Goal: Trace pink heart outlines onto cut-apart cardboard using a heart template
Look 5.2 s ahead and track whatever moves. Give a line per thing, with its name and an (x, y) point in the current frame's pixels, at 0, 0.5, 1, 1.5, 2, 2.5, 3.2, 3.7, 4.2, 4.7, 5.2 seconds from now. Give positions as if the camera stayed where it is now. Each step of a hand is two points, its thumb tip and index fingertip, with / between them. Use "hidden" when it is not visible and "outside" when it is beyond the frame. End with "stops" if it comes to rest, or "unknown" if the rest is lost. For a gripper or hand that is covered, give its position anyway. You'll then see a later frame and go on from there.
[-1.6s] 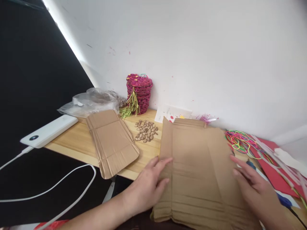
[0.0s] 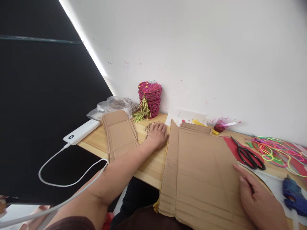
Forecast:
large cardboard sheet: (204, 176) (204, 175) (205, 175) (204, 177) (195, 176) (199, 175) (197, 176) (198, 170) stops
blue hot glue gun: (295, 197) (295, 197) (295, 197) (295, 197) (295, 197) (295, 197) (295, 197) outside outside outside outside
left hand: (166, 133)/(166, 125) (162, 129)/(160, 122) (152, 142)/(148, 147) (162, 140)/(163, 140) (164, 141)/(166, 133) (174, 164)/(178, 157) (199, 203)/(191, 164) (194, 197)/(192, 166) (191, 195)/(189, 165) (186, 192)/(186, 165) (188, 193)/(187, 165)
right hand: (242, 176)/(235, 165) (241, 176)/(234, 165) (242, 176)/(235, 166) (241, 176)/(234, 165) (243, 179)/(234, 166) (240, 172)/(232, 162) (238, 172)/(232, 162) (285, 195)/outside (297, 202)/outside (280, 196)/(302, 187) (291, 200)/outside

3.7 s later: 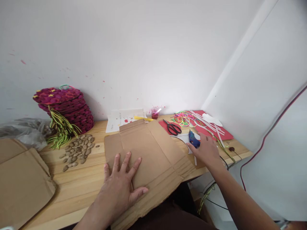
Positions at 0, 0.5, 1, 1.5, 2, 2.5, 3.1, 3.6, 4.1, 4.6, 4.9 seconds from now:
cardboard heart template with pink edge: hidden hidden hidden hidden hidden hidden hidden (162, 124) (164, 128) (167, 124) (165, 107)
black and red scissors: (172, 127) (172, 127) (172, 127) (172, 127) (172, 127) (172, 130) (174, 130) (180, 128) stops
left hand: (145, 186)/(140, 159) (143, 186)/(137, 160) (140, 186)/(135, 161) (141, 186)/(136, 161) (141, 185)/(136, 161) (140, 187)/(136, 161) (139, 187)/(136, 162) (138, 187)/(135, 162) (138, 186)/(135, 162) (138, 186)/(135, 162) (141, 187)/(137, 161)
right hand: (190, 142)/(199, 133) (194, 142)/(199, 131) (189, 144)/(194, 133) (192, 143)/(196, 132) (184, 131)/(187, 127) (163, 128)/(160, 124) (162, 128)/(157, 124) (167, 127)/(160, 122) (159, 125)/(159, 123) (167, 118)/(165, 119) (169, 102)/(170, 103)

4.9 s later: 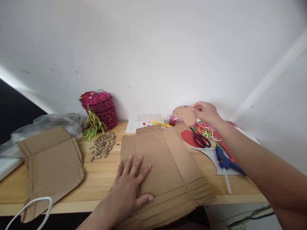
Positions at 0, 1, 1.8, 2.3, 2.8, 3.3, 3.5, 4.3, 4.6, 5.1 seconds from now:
cardboard heart template with pink edge: (185, 115) (135, 145) (139, 144) (136, 144) (132, 145) stops
left hand: (152, 196)/(150, 167) (154, 191)/(145, 163) (157, 189)/(152, 153) (155, 185)/(144, 156) (154, 181)/(143, 151) (148, 174)/(142, 151) (139, 163)/(137, 152) (132, 157)/(135, 150) (132, 151)/(132, 150) (133, 155)/(137, 141)
right hand: (190, 111)/(191, 111) (144, 143)/(143, 142) (148, 142)/(146, 137) (146, 140)/(144, 137) (143, 142)/(141, 138) (142, 145)/(139, 139) stops

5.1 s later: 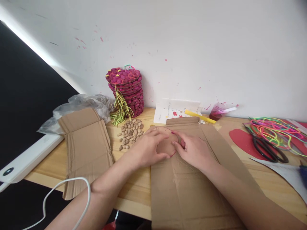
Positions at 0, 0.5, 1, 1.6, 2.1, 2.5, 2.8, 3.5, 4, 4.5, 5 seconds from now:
left hand: (167, 154)/(173, 137) (165, 155)/(173, 145) (163, 150)/(168, 142) (172, 153)/(167, 138) (174, 154)/(170, 134) (174, 155)/(170, 135) (169, 149)/(168, 137) (149, 130)/(154, 123) (149, 130)/(155, 123) stops
right hand: (175, 141)/(173, 132) (174, 142)/(173, 133) (174, 142)/(172, 132) (176, 142)/(173, 133) (170, 132)/(161, 129) (166, 128)/(160, 128) (168, 129)/(160, 128) (161, 131)/(159, 129) stops

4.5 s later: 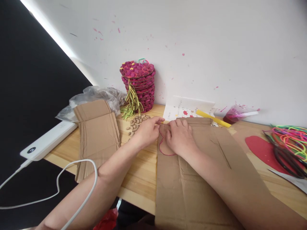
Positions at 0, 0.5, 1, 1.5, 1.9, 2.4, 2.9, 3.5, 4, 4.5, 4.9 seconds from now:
cardboard heart template with pink edge: (169, 140) (168, 139) (168, 140) (173, 141) (176, 141) (177, 141) (177, 140) stops
left hand: (159, 127)/(164, 121) (158, 126)/(165, 123) (162, 128)/(164, 131) (165, 135)/(170, 131) (166, 130)/(169, 132) (167, 128)/(171, 132) (168, 126)/(169, 126) (176, 148)/(183, 138) (184, 153)/(185, 137) (186, 152)/(184, 137) (172, 133)/(175, 138)
right hand: (169, 130)/(170, 128) (169, 130)/(170, 128) (169, 130)/(169, 128) (173, 132)/(174, 128) (177, 132)/(178, 129) (177, 132)/(179, 129) (178, 132)/(178, 128) (191, 129)/(184, 123) (181, 131)/(178, 126) (181, 131)/(178, 126) (188, 131)/(178, 125)

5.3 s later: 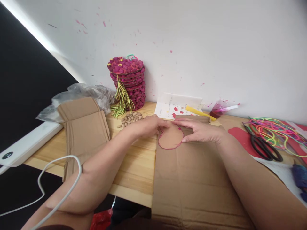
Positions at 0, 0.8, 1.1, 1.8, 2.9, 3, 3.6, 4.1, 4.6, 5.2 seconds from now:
left hand: (159, 131)/(172, 131) (161, 137)/(173, 133) (160, 136)/(171, 132) (160, 136)/(170, 132) (159, 135)/(171, 132) (159, 135)/(171, 132) (153, 112)/(155, 113) (155, 113)/(157, 114) (171, 128)/(175, 127) (174, 140)/(177, 127)
right hand: (182, 141)/(172, 121) (181, 140)/(173, 124) (184, 131)/(184, 129) (181, 132)/(188, 136) (181, 130)/(187, 132) (179, 128)/(183, 129) (170, 136)/(164, 126) (167, 135)/(160, 124) (169, 135)/(165, 135) (178, 134)/(173, 138)

